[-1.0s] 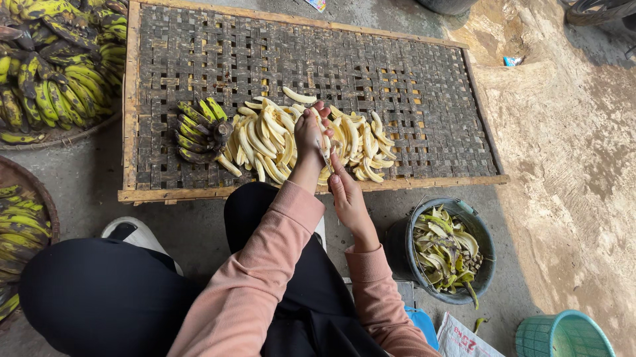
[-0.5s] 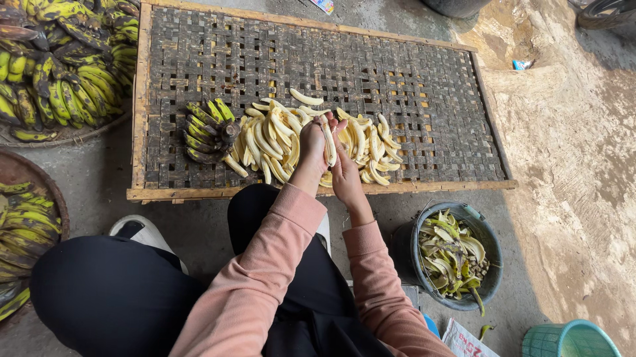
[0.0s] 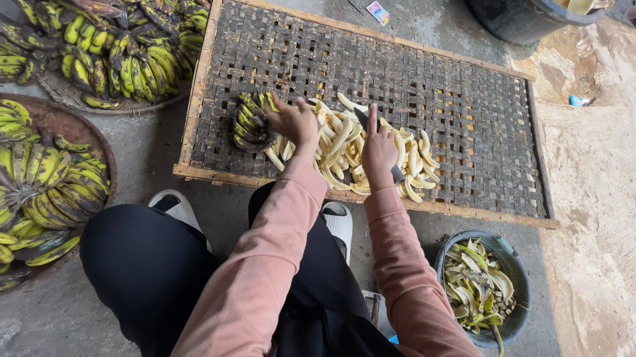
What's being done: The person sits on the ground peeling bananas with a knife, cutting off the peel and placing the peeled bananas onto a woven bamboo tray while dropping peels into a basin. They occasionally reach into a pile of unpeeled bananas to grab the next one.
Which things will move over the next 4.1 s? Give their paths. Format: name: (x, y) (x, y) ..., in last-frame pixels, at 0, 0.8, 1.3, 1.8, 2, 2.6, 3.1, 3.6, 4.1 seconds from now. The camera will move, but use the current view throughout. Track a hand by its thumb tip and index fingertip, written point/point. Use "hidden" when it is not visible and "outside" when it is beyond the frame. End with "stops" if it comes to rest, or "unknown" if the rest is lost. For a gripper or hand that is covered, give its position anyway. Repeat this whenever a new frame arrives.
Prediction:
knife: (366, 124) (304, 202) hidden hidden hidden (425, 192) (489, 201) (492, 269) (514, 217)
single green banana: (247, 145) (240, 125) (191, 141) (197, 139) (208, 133) (371, 132) (413, 153) (455, 174) (486, 201)
pale banana slice: hidden hidden (274, 220) (319, 200) (342, 190) (434, 149) hidden hidden hidden
left hand: (297, 93)/(267, 87) (249, 125)/(231, 114) (205, 132)/(192, 135) (215, 137)/(198, 134) (226, 131)/(213, 128) (379, 141)/(367, 138) (471, 204)/(476, 195) (440, 163)/(450, 159) (473, 207)/(482, 192)
right hand: (373, 140)/(377, 104) (299, 216)/(302, 204) (267, 209)/(262, 199) (268, 203)/(270, 195) (296, 223)/(292, 221) (429, 167)/(445, 146) (482, 220)/(502, 211) (498, 268)/(482, 264) (500, 204)/(496, 202)

